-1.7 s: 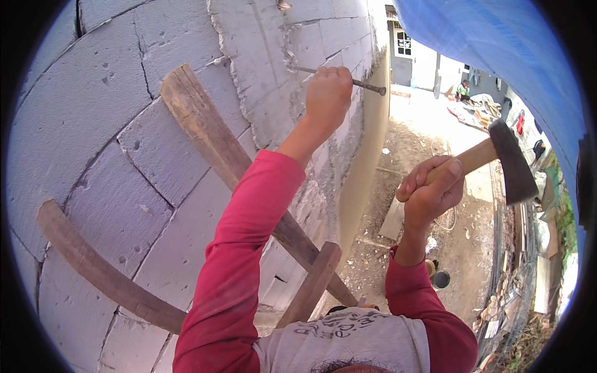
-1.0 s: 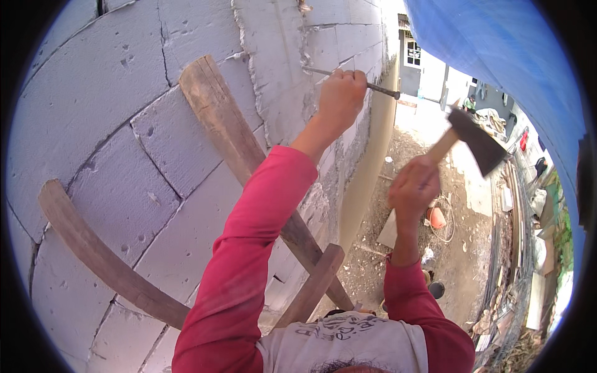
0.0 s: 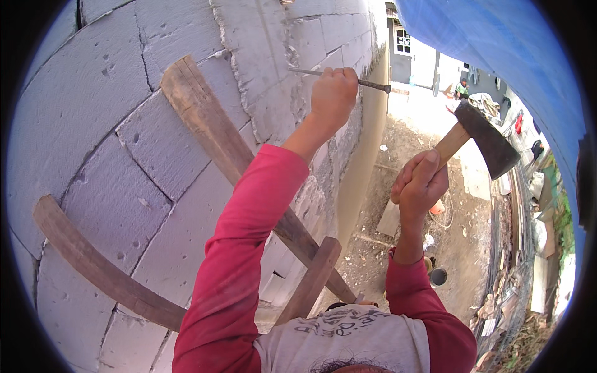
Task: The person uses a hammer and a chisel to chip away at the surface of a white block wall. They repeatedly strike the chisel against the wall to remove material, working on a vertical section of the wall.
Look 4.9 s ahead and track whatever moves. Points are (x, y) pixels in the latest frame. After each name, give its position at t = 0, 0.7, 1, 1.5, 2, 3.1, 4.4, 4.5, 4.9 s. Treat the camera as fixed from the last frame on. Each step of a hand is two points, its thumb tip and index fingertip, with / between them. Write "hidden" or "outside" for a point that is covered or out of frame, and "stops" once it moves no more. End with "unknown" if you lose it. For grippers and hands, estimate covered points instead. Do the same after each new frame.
wooden-handled hatchet: (456, 138) (515, 195) (428, 118) (455, 130) (492, 147) (393, 120) (447, 140) (448, 137) (459, 138)
right hand: (436, 151)/(413, 170) (476, 168)/(452, 162) (406, 149)/(391, 156) (429, 147)/(412, 160) (477, 156)/(445, 164) (382, 143)/(375, 152) (431, 153)/(413, 168) (431, 151)/(413, 165) (453, 157)/(425, 158)

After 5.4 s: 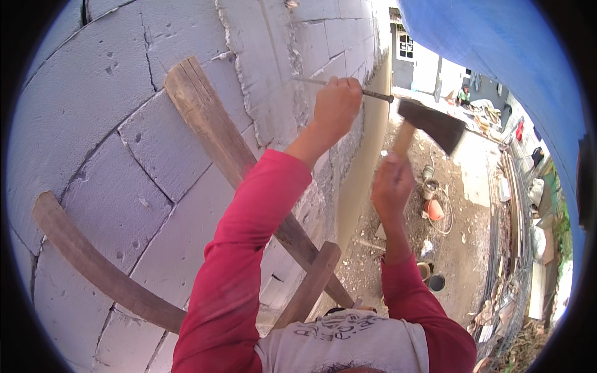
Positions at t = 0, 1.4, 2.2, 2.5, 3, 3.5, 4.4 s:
metal chisel: (365, 92) (363, 89) (367, 97) (351, 81) (345, 78) stops
wooden-handled hatchet: (405, 136) (498, 165) (404, 145) (426, 133) (443, 129) (451, 125) (416, 134)
left hand: (346, 96)/(348, 90) (345, 95)/(348, 87) (350, 95)/(361, 83) (338, 83)/(347, 69) (336, 83)/(339, 68) (333, 80)/(335, 66) (332, 78)/(337, 65)
right hand: (392, 156)/(384, 164) (469, 163)/(442, 164) (390, 158)/(382, 169) (412, 149)/(398, 164) (423, 146)/(405, 161) (429, 145)/(404, 160) (387, 145)/(383, 154)

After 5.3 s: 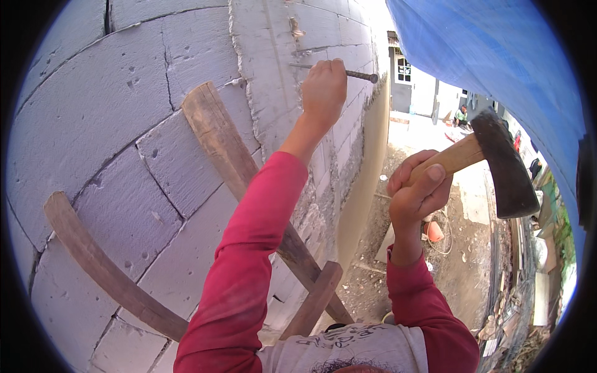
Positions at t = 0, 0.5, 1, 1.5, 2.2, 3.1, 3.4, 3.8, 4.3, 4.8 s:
metal chisel: (349, 73) (360, 68) (364, 65) (361, 61) (353, 70) (352, 68) (352, 65) (352, 67) (374, 85) (358, 81)
wooden-handled hatchet: (466, 152) (521, 202) (505, 187) (406, 95) (520, 154) (425, 99) (386, 100) (381, 104) (466, 154) (458, 175)
left hand: (338, 77)/(340, 70) (343, 73)/(346, 67) (345, 69)/(347, 65) (344, 71)/(345, 67) (337, 76)/(339, 70) (337, 75)/(340, 69) (338, 73)/(341, 66) (337, 73)/(339, 67) (355, 91)/(360, 80) (344, 93)/(346, 78)
right hand: (431, 163)/(413, 157) (480, 165)/(453, 145) (432, 140)/(420, 143) (400, 131)/(396, 133) (476, 154)/(444, 138) (406, 127)/(396, 136) (380, 121)/(380, 128) (381, 132)/(379, 139) (445, 163)/(423, 176) (410, 163)/(398, 168)

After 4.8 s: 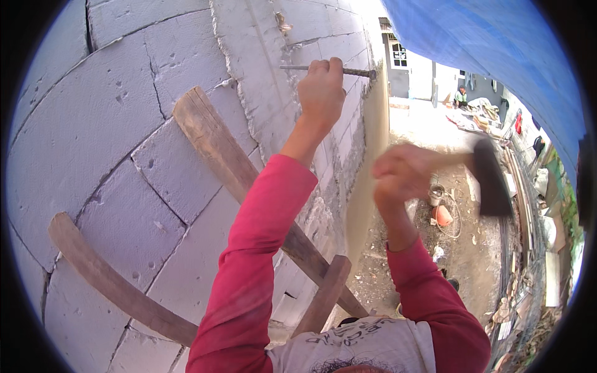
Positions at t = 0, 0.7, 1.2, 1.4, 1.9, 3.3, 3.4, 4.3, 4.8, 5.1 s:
metal chisel: (346, 71) (345, 73) (344, 72) (340, 71) (358, 80) (333, 63) (325, 65) (327, 62) (334, 60) (333, 57)
wooden-handled hatchet: (457, 159) (515, 142) (384, 104) (491, 121) (420, 132) (392, 104) (368, 99) (372, 95) (417, 80) (362, 100)
left hand: (333, 85)/(333, 70) (330, 82)/(332, 71) (331, 79)/(333, 69) (328, 79)/(329, 68) (339, 85)/(346, 73) (319, 75)/(319, 69) (314, 77)/(315, 71) (317, 74)/(317, 71) (319, 72)/(316, 67) (319, 65)/(317, 60)
right hand: (406, 151)/(394, 157) (492, 150)/(459, 141) (378, 127)/(373, 138) (451, 138)/(426, 149) (399, 151)/(393, 166) (376, 126)/(373, 134) (372, 124)/(369, 137) (373, 119)/(372, 127) (399, 110)/(387, 122) (367, 119)/(364, 125)

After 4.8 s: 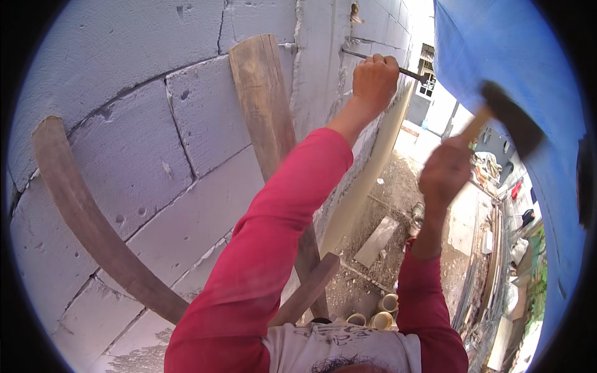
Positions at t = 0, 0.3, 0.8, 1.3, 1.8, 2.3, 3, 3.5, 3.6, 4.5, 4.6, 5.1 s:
metal chisel: (401, 70) (402, 67) (399, 76) (402, 76) (403, 71) (404, 73) (395, 69) (405, 82) (408, 84) (412, 62) (414, 48) (399, 12)
wooden-handled hatchet: (477, 124) (423, 119) (437, 122) (462, 139) (525, 223) (495, 191) (522, 159) (521, 190) (520, 205) (491, 161) (490, 139) (518, 98)
left hand: (383, 74)/(383, 69) (386, 69)/(386, 63) (385, 79)/(385, 75) (386, 76)/(388, 71) (384, 75)/(388, 69) (388, 75)/(390, 73) (382, 71)/(383, 68) (388, 84)/(391, 79) (391, 81)/(395, 76) (396, 60)/(401, 58) (397, 50)/(401, 47) (405, 19)/(399, 14)
right hand: (453, 142)/(436, 147) (424, 138)/(414, 141) (429, 139)/(419, 144) (457, 159)/(433, 155) (495, 202)/(472, 166) (459, 164)/(446, 162) (483, 160)/(460, 155) (493, 180)/(469, 170) (503, 202)/(478, 187) (483, 178)/(459, 175) (488, 163)/(461, 159) (513, 109)/(485, 106)

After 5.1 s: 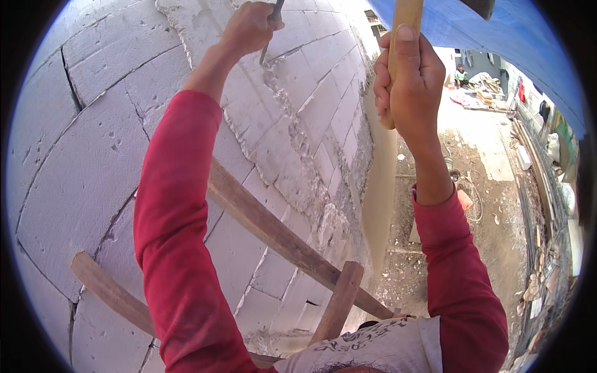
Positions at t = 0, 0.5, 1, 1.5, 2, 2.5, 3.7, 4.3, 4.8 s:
metal chisel: (273, 21) (296, 14) (295, 16) (286, 14) (301, 18) (297, 23) (295, 17) (290, 22) (295, 27)
wooden-handled hatchet: (409, 11) (451, 13) (484, 8) (509, 7) (399, 2) (528, 20) (352, 24) (381, 25) (390, 52)
left hand: (283, 23)/(276, 22) (292, 25)/(286, 23) (293, 25)/(285, 25) (285, 23)/(281, 23) (295, 29)/(288, 29) (297, 33)/(289, 32) (287, 30)/(282, 32) (285, 30)/(279, 33) (295, 34)/(286, 33)
right hand: (408, 28)/(384, 51) (439, 25)/(411, 39) (434, 22)/(413, 34) outside/(450, 15) (386, 21)/(382, 47) (435, 24)/(415, 36) (353, 50)/(357, 69) (379, 39)/(375, 62) (423, 6)/(408, 39)

